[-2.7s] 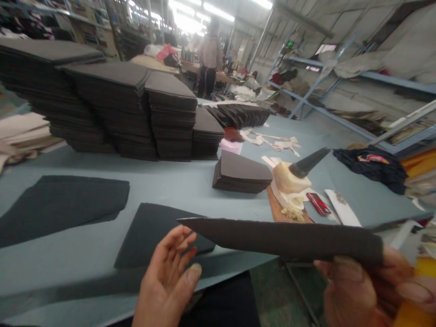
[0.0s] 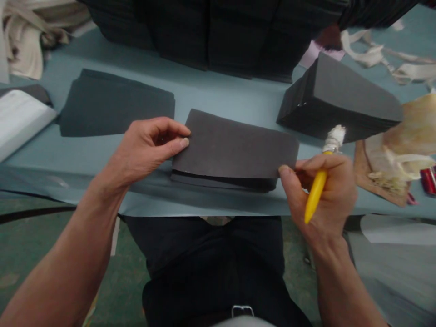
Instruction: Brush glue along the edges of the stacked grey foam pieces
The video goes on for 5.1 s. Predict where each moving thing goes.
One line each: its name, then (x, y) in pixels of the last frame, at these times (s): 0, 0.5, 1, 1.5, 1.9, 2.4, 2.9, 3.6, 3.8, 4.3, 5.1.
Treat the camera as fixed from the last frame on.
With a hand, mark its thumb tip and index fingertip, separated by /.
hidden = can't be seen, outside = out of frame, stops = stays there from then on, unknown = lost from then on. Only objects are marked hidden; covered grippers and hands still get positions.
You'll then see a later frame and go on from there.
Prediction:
grey tapered foam piece: (236, 150) (234, 156) (232, 158) (233, 157) (233, 158) (231, 157) (231, 157) (229, 158) (229, 157) (230, 155) (236, 158)
yellow-handled glue brush: (324, 171) (317, 177) (314, 182) (318, 183) (318, 183) (313, 184) (312, 184) (309, 185) (310, 185) (312, 187) (333, 182)
left hand: (192, 143)/(190, 136) (191, 150)/(191, 145) (191, 153)/(190, 151) (192, 151)/(190, 152) (191, 153)/(190, 154) (191, 154)/(190, 156) (191, 155)/(189, 157) (190, 158)/(190, 157) (188, 158)/(191, 156) (190, 157)/(191, 152) (189, 157)/(190, 151)
right hand: (278, 168)/(300, 171) (275, 177)/(297, 180) (274, 181)/(294, 185) (276, 181)/(297, 185) (275, 181)/(297, 184) (274, 182)/(294, 184) (273, 183)/(294, 184) (271, 182)/(293, 184) (272, 183)/(292, 185) (275, 184)/(295, 185) (285, 172)/(312, 177)

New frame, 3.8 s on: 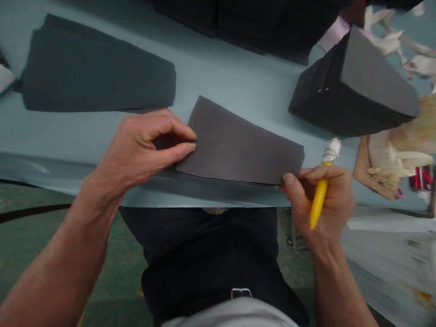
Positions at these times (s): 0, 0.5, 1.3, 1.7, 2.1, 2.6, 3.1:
grey tapered foam piece: (239, 146) (240, 145) (249, 148) (244, 147) stops
yellow-handled glue brush: (324, 181) (326, 183) (361, 180) (344, 176) (344, 176) (343, 181) (334, 182)
left hand: (192, 146)/(195, 144) (194, 145)/(195, 138) (192, 145)/(194, 137) (190, 144)/(194, 135) stops
right hand: (281, 177)/(303, 179) (285, 178)/(306, 180) (305, 166)/(334, 173) (297, 164)/(322, 171) (298, 166)/(321, 173) (296, 173)/(318, 178) (290, 175)/(312, 180)

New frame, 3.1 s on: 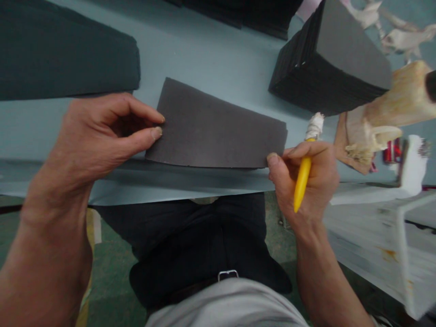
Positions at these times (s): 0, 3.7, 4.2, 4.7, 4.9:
yellow-handled glue brush: (307, 160) (296, 160) (294, 162) (290, 161) (296, 160)
right hand: (267, 157)/(288, 160) (266, 160)/(278, 159) (266, 161)/(275, 161) (262, 160)/(270, 159) (267, 159)/(272, 157)

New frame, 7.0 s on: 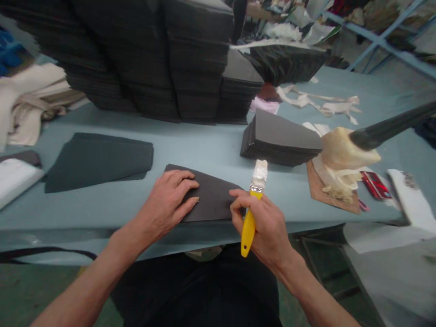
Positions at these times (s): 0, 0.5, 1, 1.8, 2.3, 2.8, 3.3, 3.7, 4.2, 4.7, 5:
yellow-handled glue brush: (253, 207) (227, 197) (262, 203) (264, 204) (262, 208) (263, 207) (263, 204) (262, 202) (256, 202) (259, 201) (261, 202)
dark green tapered fabric piece: hidden hidden hidden (248, 200) (250, 200) (248, 199) (248, 197) stops
left hand: (198, 197)/(200, 188) (196, 196)/(199, 187) (203, 225)/(200, 187) (198, 219)/(202, 186) unknown
right hand: (236, 205)/(233, 210) (214, 199)/(210, 203) (240, 204)/(240, 205) (240, 211)/(249, 202) (237, 216)/(249, 208) (238, 216)/(250, 211) (238, 212)/(249, 209) (239, 207)/(248, 205) (238, 209)/(243, 205) (240, 208)/(246, 206) (241, 209)/(247, 207)

